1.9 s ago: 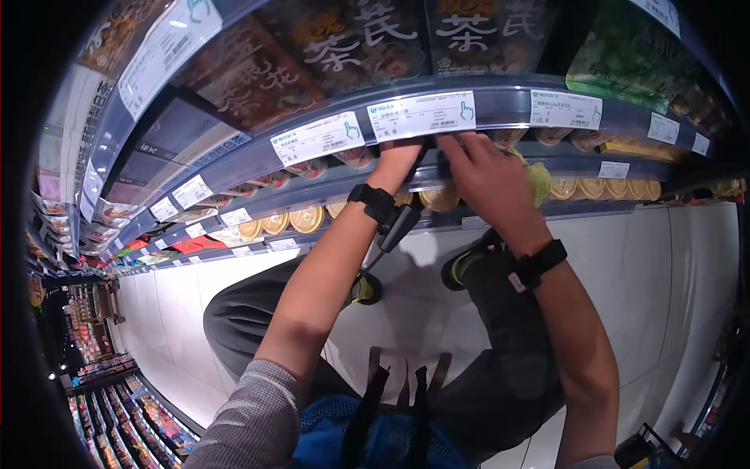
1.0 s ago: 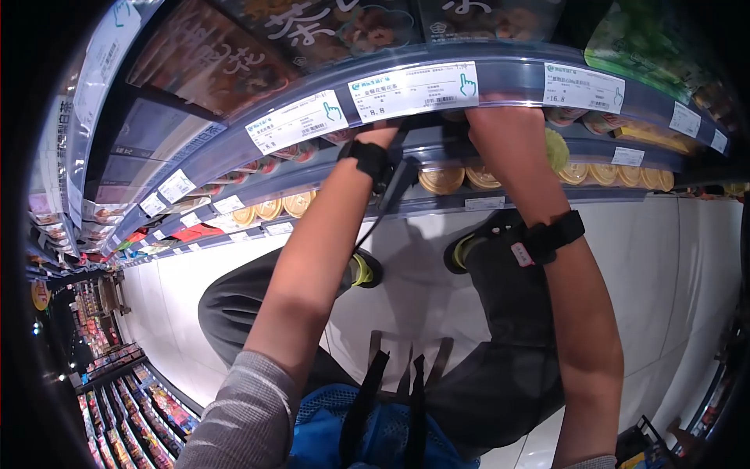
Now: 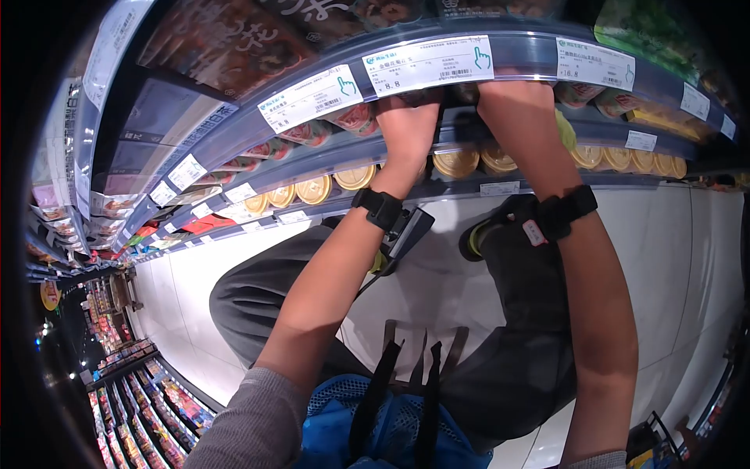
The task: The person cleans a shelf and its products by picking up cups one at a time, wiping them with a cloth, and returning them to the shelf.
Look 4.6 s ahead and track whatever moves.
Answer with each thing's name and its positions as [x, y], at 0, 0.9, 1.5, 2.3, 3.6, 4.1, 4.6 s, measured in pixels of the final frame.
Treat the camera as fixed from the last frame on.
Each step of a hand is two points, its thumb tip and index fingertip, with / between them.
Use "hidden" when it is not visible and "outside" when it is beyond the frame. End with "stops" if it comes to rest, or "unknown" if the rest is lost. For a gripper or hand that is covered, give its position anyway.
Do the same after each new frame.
green cleaning cloth: [565, 131] [564, 127] [496, 134] [507, 134] [567, 157] [601, 154] [586, 155]
tea cup with red label: [468, 94] [470, 93] [472, 96] [489, 94] [476, 93] stops
left hand: [444, 91]/[407, 71] [445, 112]/[402, 95] [401, 160]/[392, 140] [430, 112]/[420, 98] [425, 128]/[397, 113] [546, 118]/[525, 86] [557, 100]/[520, 89]
right hand: [491, 93]/[489, 90] [494, 97]/[494, 95] [465, 75]/[472, 51] [471, 81]/[482, 59] [573, 120]/[572, 102] [616, 100]/[645, 105] [604, 104]/[632, 105]

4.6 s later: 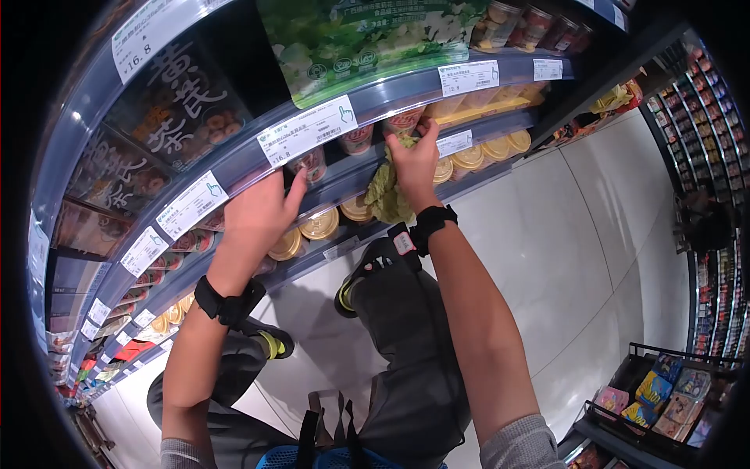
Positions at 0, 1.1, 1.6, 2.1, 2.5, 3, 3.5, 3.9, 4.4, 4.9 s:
green cleaning cloth: [387, 190] [411, 181] [421, 205] [418, 243] [413, 245] [410, 243] [403, 241] [343, 234] [348, 235] [355, 224]
left hand: [304, 173]/[278, 177] [315, 161]/[298, 152] [319, 165]/[298, 157] [384, 132]/[377, 120] [391, 119]/[383, 109] [385, 131]/[373, 125] [340, 216]/[344, 170] [247, 268]/[230, 221] [253, 201]/[239, 187] [257, 198]/[262, 178]
right hand: [386, 135]/[424, 117] [395, 128]/[426, 112] [414, 143]/[434, 134] [406, 184]/[413, 174] [398, 185]/[406, 171] [397, 179]/[405, 165] [391, 172]/[395, 166] [322, 162]/[337, 157] [309, 170]/[334, 149] [310, 164]/[334, 154]

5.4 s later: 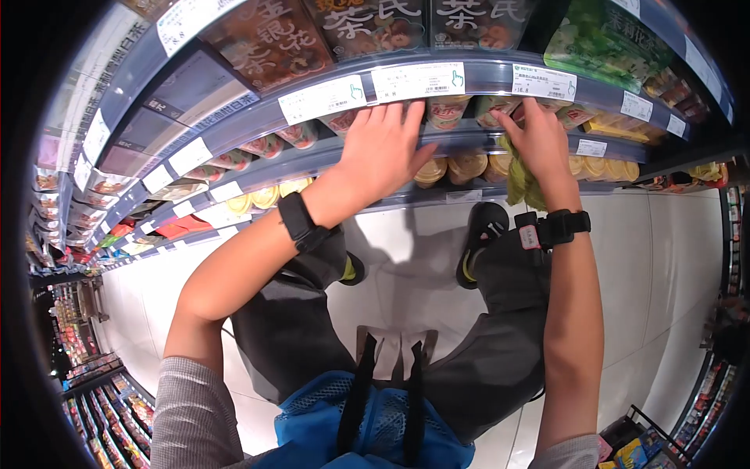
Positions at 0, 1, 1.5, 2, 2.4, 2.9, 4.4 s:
green cleaning cloth: [523, 178] [524, 185] [522, 180] [502, 189] [393, 203] [384, 194] [371, 176]
left hand: [435, 137]/[418, 100] [371, 111]/[363, 94] [345, 120]/[346, 101] [298, 137]/[284, 145] [282, 130]/[281, 119] [290, 138]/[286, 125] [285, 134]/[286, 120]
right hand: [498, 113]/[520, 107] [499, 118]/[519, 108] [499, 117]/[511, 100] [469, 130]/[478, 101] [345, 159]/[330, 118] [347, 148]/[337, 115] [336, 126]/[356, 122]

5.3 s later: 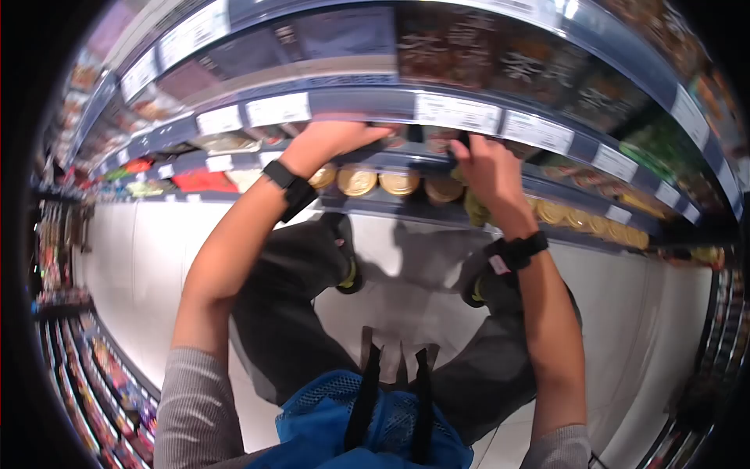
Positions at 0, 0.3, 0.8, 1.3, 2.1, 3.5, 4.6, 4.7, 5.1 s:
green cleaning cloth: [475, 204] [553, 230] [611, 221] [612, 221] [615, 233] [567, 213] [507, 193] [503, 189] [516, 196]
left hand: [390, 131]/[390, 112] [399, 163]/[399, 120] [544, 240]/[563, 226] [552, 234]/[565, 224] [577, 236]/[590, 225] [581, 178]/[559, 153] [507, 150]/[480, 129] [510, 143]/[487, 124] [499, 151]/[479, 133]
right hand: [458, 144]/[467, 143] [565, 182]/[571, 172] [622, 184]/[639, 181] [625, 182]/[639, 181] [635, 196]/[646, 198] [586, 176]/[609, 180] [515, 148]/[551, 145] [511, 142]/[547, 139] [521, 149]/[525, 141]

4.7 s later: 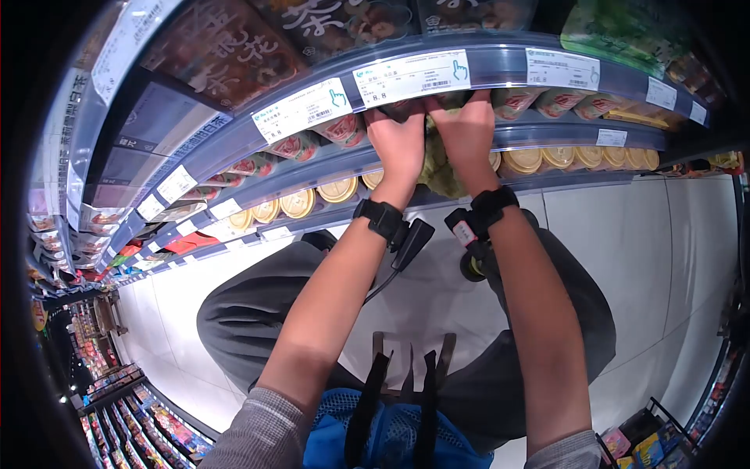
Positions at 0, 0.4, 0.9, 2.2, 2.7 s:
green cleaning cloth: [438, 158] [458, 160] [444, 164] [442, 169] [440, 189]
left hand: [420, 102]/[387, 91] [417, 115]/[388, 104] [422, 111]/[385, 104] [421, 121]/[380, 117] [416, 137]/[376, 125]
right hand: [424, 99]/[473, 76] [438, 102]/[447, 89] [434, 102]/[474, 85] [436, 108]/[469, 87] [439, 131]/[475, 110]

